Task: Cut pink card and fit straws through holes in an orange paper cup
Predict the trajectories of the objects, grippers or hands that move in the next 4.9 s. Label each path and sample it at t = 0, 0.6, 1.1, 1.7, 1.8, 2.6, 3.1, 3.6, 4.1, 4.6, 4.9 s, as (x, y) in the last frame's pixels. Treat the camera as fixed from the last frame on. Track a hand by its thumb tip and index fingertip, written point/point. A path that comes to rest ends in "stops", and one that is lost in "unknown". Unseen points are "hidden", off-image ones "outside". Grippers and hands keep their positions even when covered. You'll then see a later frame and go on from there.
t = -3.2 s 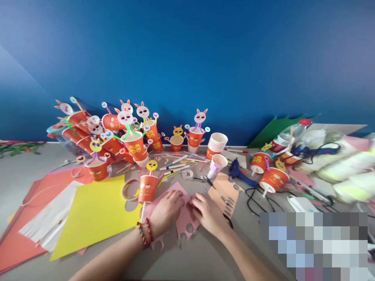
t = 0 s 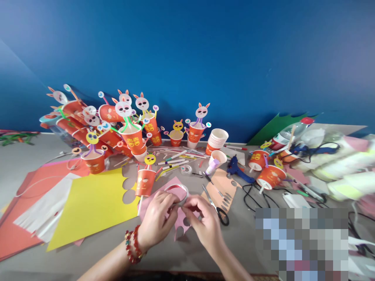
white tape roll: (175, 196) (167, 198) (166, 203) hidden hidden hidden (170, 203) stops
small pink paper circle with teal heart: hidden hidden hidden hidden hidden hidden (183, 188) (181, 193) (181, 194) (180, 196) (179, 196)
left hand: (173, 206)/(180, 208) (166, 208)/(170, 208) (175, 218)/(181, 210) (185, 215)/(187, 202) (186, 216)/(187, 202) (184, 214)/(187, 202) (177, 194)/(181, 191) (180, 193)/(185, 197) (177, 196)/(182, 199) (174, 194)/(181, 199) (176, 195)/(181, 202)
right hand: (185, 206)/(186, 212) (196, 198)/(195, 198) (187, 192)/(187, 194) (188, 187)/(187, 190) (188, 188)/(187, 190) (188, 189)/(186, 190) (189, 186)/(188, 191) (185, 192)/(184, 196) (186, 192)/(183, 195) (184, 195)/(185, 199) (182, 195)/(183, 199)

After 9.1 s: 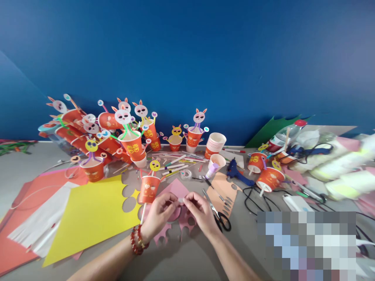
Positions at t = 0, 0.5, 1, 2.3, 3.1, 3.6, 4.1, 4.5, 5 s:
left hand: (179, 200)/(180, 205) (178, 200)/(179, 204) (177, 201)/(178, 206) (176, 205)/(179, 209) (177, 205)/(178, 210) (177, 205)/(177, 209) (178, 203)/(176, 207) (181, 208)/(179, 211) (181, 205)/(179, 209)
right hand: (184, 198)/(185, 205) (185, 197)/(185, 205) (184, 198)/(185, 204) (186, 205)/(181, 207) (184, 206)/(181, 209) (194, 196)/(193, 201) (191, 201)/(188, 203) (188, 206)/(187, 209) (188, 206)/(189, 208)

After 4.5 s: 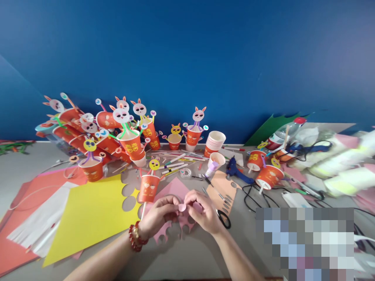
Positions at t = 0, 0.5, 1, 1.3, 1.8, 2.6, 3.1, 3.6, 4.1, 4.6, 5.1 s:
orange cup puppet with yellow face and pink straw arms: (149, 187) (149, 187) (149, 187) (149, 187) (149, 187) (171, 211) (172, 213) (172, 214) stops
small pink paper circle with teal heart: (182, 207) (183, 205) (180, 200) (185, 198) (185, 195) (195, 187) (195, 184) (194, 185) (192, 186) stops
left hand: (181, 206)/(179, 210) (181, 204)/(179, 207) (179, 199)/(176, 204) (171, 193)/(171, 191) (151, 184)/(141, 170) (176, 208)/(167, 188) (176, 210)/(168, 189) (177, 209)/(169, 189) (177, 210)/(169, 190) (177, 209)/(169, 190) (179, 213)/(170, 190)
right hand: (188, 205)/(187, 207) (188, 204)/(188, 207) (183, 200)/(187, 205) (188, 196)/(190, 202) (188, 195)/(190, 201) (198, 189)/(198, 193) (198, 188)/(198, 193) (197, 187)/(197, 192) (194, 188)/(195, 194) stops

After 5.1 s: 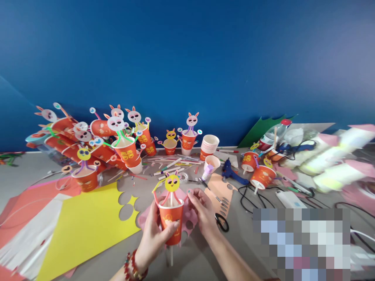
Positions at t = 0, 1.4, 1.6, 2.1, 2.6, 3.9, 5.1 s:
orange cup puppet with yellow face and pink straw arms: (172, 222) (172, 223) (172, 224) (172, 224) (172, 224) (141, 211) (138, 204)
small pink paper circle with teal heart: (189, 193) (190, 193) (190, 193) (191, 193) (191, 194) (160, 183) (154, 186)
left hand: (176, 219)/(167, 196) (178, 220)/(169, 198) (177, 221)/(168, 198) (176, 223)/(167, 198) (177, 222)/(168, 199) (145, 204)/(140, 192) (147, 207)/(149, 205)
right hand: (189, 192)/(190, 199) (189, 193)/(190, 199) (189, 192)/(190, 199) (189, 192)/(190, 200) (190, 193)/(190, 200) (190, 193)/(189, 196) (184, 177)/(183, 183)

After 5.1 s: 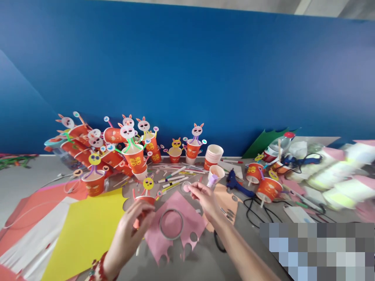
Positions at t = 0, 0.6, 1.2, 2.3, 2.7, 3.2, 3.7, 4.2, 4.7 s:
white tape roll: (171, 224) (172, 224) (174, 219) (177, 217) (176, 214) stops
small pink paper circle: (187, 187) (191, 214) hidden hidden hidden hidden hidden hidden hidden
left hand: (154, 214)/(155, 212) (176, 232)/(178, 227) (175, 231)/(176, 233) (179, 228)/(182, 233) (178, 226)/(184, 227) (177, 225)/(184, 226) (176, 224)/(182, 223) (176, 222)/(183, 224) (175, 222)/(179, 225)
right hand: (190, 186)/(188, 192) (193, 213)/(193, 218) (196, 212)/(194, 213) (192, 223)/(188, 222) (189, 221)/(189, 225) (190, 219)/(190, 222) (190, 219)/(189, 222) (189, 221)/(186, 223) (187, 223)/(185, 228)

